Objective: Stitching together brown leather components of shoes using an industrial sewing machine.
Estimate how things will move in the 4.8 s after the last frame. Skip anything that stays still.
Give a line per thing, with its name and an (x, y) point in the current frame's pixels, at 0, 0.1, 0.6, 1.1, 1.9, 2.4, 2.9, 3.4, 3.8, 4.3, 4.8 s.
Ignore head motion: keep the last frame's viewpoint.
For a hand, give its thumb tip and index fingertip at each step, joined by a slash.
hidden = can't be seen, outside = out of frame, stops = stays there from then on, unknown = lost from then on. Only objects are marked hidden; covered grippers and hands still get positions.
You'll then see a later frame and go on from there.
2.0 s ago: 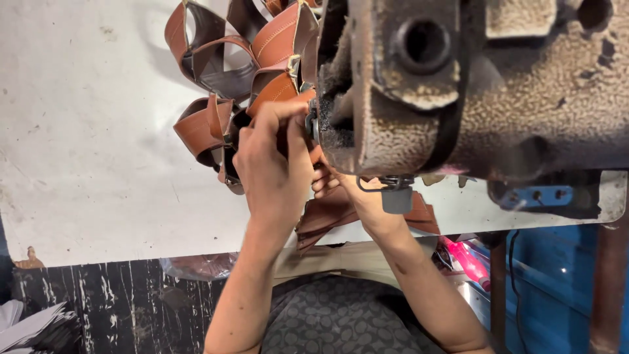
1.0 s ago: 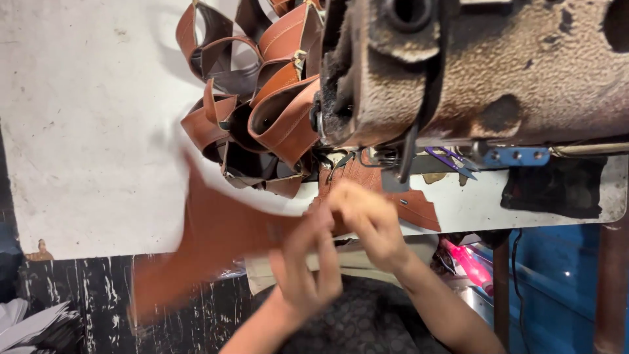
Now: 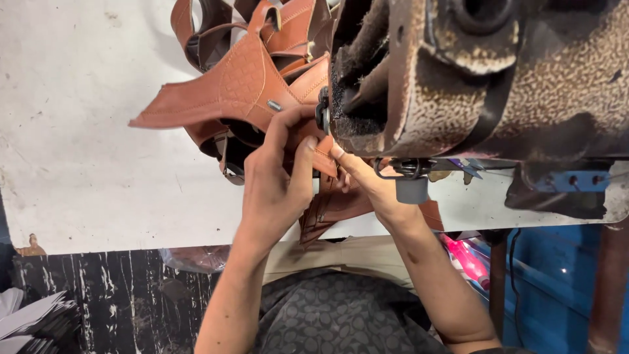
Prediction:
brown leather sandal upper: (241, 90) (241, 83) (254, 36) (242, 24) (275, 78) (282, 119) (304, 129) (314, 90) (303, 108) stops
brown leather sandal upper: (342, 204) (342, 204) (342, 204) (342, 204) (342, 204) (342, 204) (342, 204) (342, 204) (374, 196) (264, 181) (237, 114)
left hand: (308, 139)/(310, 110) (308, 132)/(311, 104) (316, 84)/(319, 66) (207, 90)/(190, 34) (304, 207)/(304, 173) (307, 159)/(314, 141) (303, 137)/(311, 127) (306, 87)/(318, 80) (318, 169)/(320, 156) (338, 213)/(327, 185) (308, 153)/(304, 125)
right hand: (339, 153)/(337, 154) (340, 153)/(337, 152) (348, 151)/(337, 140) (382, 165)/(371, 165) (310, 202)/(314, 181) (339, 158)/(325, 159) (349, 158)/(339, 144) (378, 173)/(371, 168) (414, 225)/(429, 193) (371, 190)/(350, 198) (342, 159)/(337, 160)

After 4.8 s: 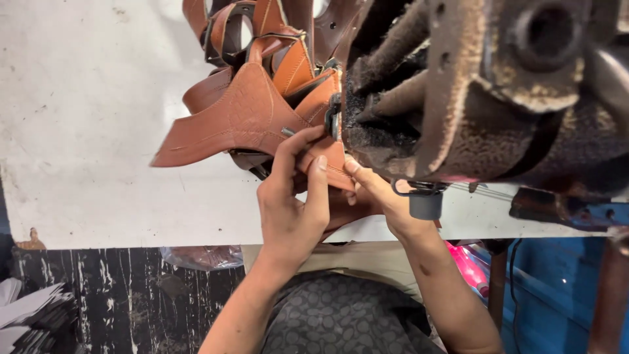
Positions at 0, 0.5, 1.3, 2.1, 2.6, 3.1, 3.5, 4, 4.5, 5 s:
brown leather sandal upper: (251, 120) (259, 75) (286, 42) (332, 170) (330, 162) (331, 98) (327, 47) stops
brown leather sandal upper: (349, 208) (349, 208) (349, 208) (349, 208) (349, 208) (349, 208) (370, 201) (270, 256) (263, 108) (267, 75)
left hand: (321, 160)/(318, 131) (318, 130)/(323, 102) (246, 84)/(238, 44) (338, 167)/(333, 155) (320, 136)/(328, 128) (328, 82)/(335, 82) (311, 140)/(307, 128) (367, 244)/(343, 227) (329, 143)/(329, 121) (331, 114)/(335, 99)
right hand: (355, 165)/(349, 166) (354, 158)/(350, 144) (389, 180)/(383, 161) (352, 192)/(338, 196) (358, 164)/(347, 152) (377, 170)/(366, 156) (411, 227)/(422, 204) (378, 232)/(367, 224) (364, 169)/(357, 160) (355, 146)/(368, 114)

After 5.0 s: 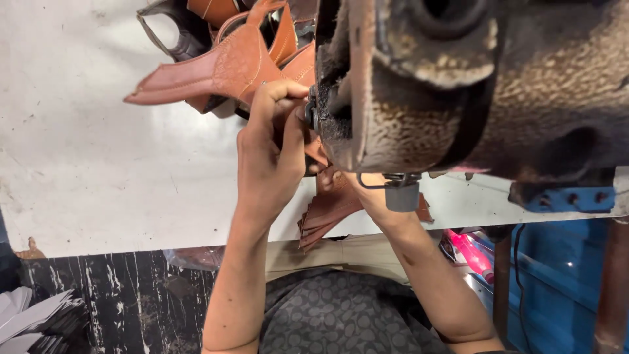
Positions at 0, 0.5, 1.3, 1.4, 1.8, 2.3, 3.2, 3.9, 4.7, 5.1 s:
brown leather sandal upper: (236, 71) (241, 27) (228, 29) (223, 24) (210, 145) (269, 153) (291, 85) (284, 45) stops
brown leather sandal upper: (336, 205) (336, 205) (336, 205) (336, 205) (336, 205) (336, 205) (347, 190) (236, 176) (225, 80) (230, 30)
left hand: (302, 108)/(305, 93) (300, 70)/(304, 58) (142, 49)/(113, 3) (141, 33)/(127, 5) (306, 237)/(308, 197) (292, 146)/(298, 134) (298, 76)/(303, 74) (321, 195)/(302, 166) (292, 124)/(301, 103) (290, 74)/(303, 70)
right hand: (331, 140)/(341, 106) (342, 152)/(331, 139) (310, 206)/(304, 199) (311, 210)/(305, 201) (310, 218)/(318, 205) (332, 156)/(319, 153) (371, 198)/(382, 167) (358, 173)/(337, 174) (328, 147)/(343, 102) (341, 155)/(333, 130)

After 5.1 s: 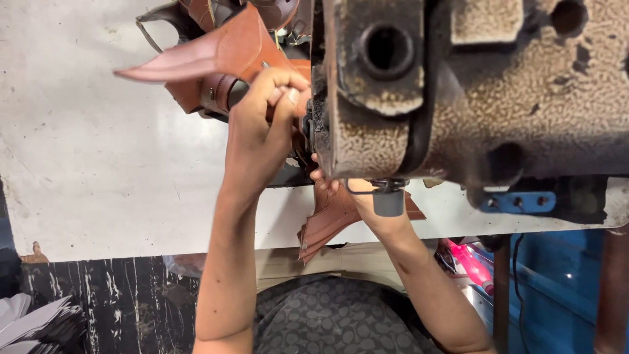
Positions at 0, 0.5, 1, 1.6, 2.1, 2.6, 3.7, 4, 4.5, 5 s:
brown leather sandal upper: (236, 54) (247, 71) (257, 113) (282, 113) (287, 80) (266, 62) stops
brown leather sandal upper: (334, 214) (334, 214) (334, 214) (334, 214) (334, 214) (347, 209) (230, 93) (233, 59) (232, 27) (241, 43)
left hand: (290, 93)/(301, 90) (183, 96)/(171, 61) (311, 230)/(303, 196) (295, 151)/(299, 142) (293, 104)/(303, 103) (287, 142)/(285, 127) (291, 143)/(292, 122) (291, 110)/(293, 94) (243, 81)/(232, 44) (160, 91)/(158, 77)
right hand: (336, 167)/(330, 144) (347, 177)/(339, 183) (307, 217)/(313, 192) (335, 163)/(329, 155) (344, 168)/(333, 156) (395, 227)/(410, 204) (329, 161)/(324, 152) (330, 153)/(319, 141) (351, 159)/(335, 153) (342, 180)/(332, 174)

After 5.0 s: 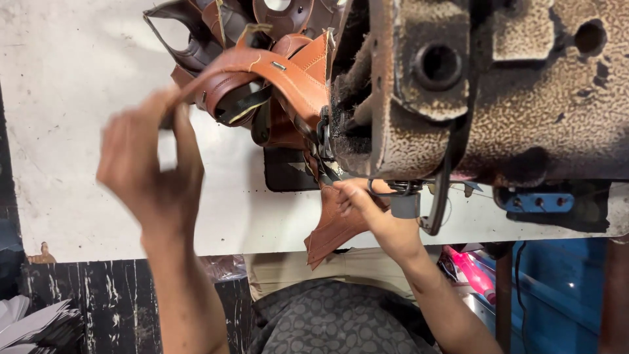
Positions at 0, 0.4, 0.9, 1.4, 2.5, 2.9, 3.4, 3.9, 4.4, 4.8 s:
brown leather sandal upper: (258, 67) (285, 151) (312, 176) (314, 177) (313, 176) (312, 172) (309, 149) (309, 122) (298, 147) (298, 147)
brown leather sandal upper: (339, 218) (339, 218) (339, 218) (339, 218) (339, 218) (339, 218) (339, 218) (345, 220) (344, 223) (248, 197)
left hand: (181, 112)/(179, 98) (329, 223)/(314, 204) (307, 168)/(310, 163) (307, 166)/(311, 161) (307, 163)/(308, 154) (305, 157)/(306, 151) (302, 138)/(308, 132) (309, 115)/(311, 117) (329, 247)/(337, 236) (333, 224)/(318, 196)
right hand: (350, 194)/(340, 187) (322, 227)/(322, 215) (341, 178)/(330, 171) (341, 181)/(329, 172) (338, 175)/(330, 164) (340, 178)/(328, 166) (353, 180)/(338, 175) (388, 224)/(402, 194) (388, 236)/(396, 220) (348, 207)/(343, 198)

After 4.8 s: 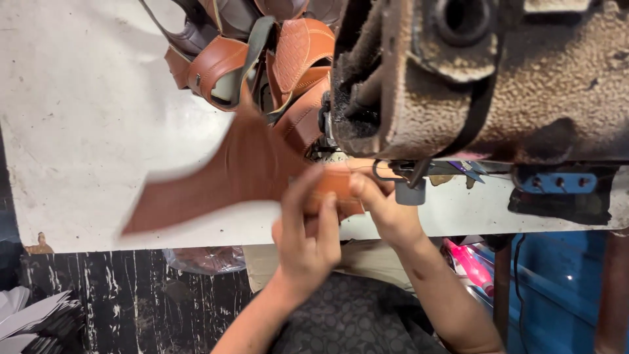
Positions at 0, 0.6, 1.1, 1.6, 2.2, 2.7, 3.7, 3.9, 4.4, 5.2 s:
brown leather sandal upper: (251, 167) (247, 96) (255, 45) (269, 49) (279, 113) (317, 164) (314, 102) (320, 104) (320, 146) (315, 158)
left hand: (338, 204)/(322, 174) (309, 145)/(310, 119) (313, 96)/(316, 81) (240, 96)/(215, 60) (330, 230)/(325, 190) (314, 153)/(322, 147) (316, 90)/(324, 94) (320, 90)/(328, 88) (317, 111)/(325, 105) (316, 146)/(317, 131)
right hand: (353, 188)/(347, 179) (343, 160)/(333, 153) (345, 154)/(332, 145) (371, 168)/(356, 169) (326, 210)/(330, 191) (342, 161)/(328, 163) (369, 164)/(353, 159) (387, 193)/(390, 179) outside/(599, 227) (353, 153)/(351, 145)

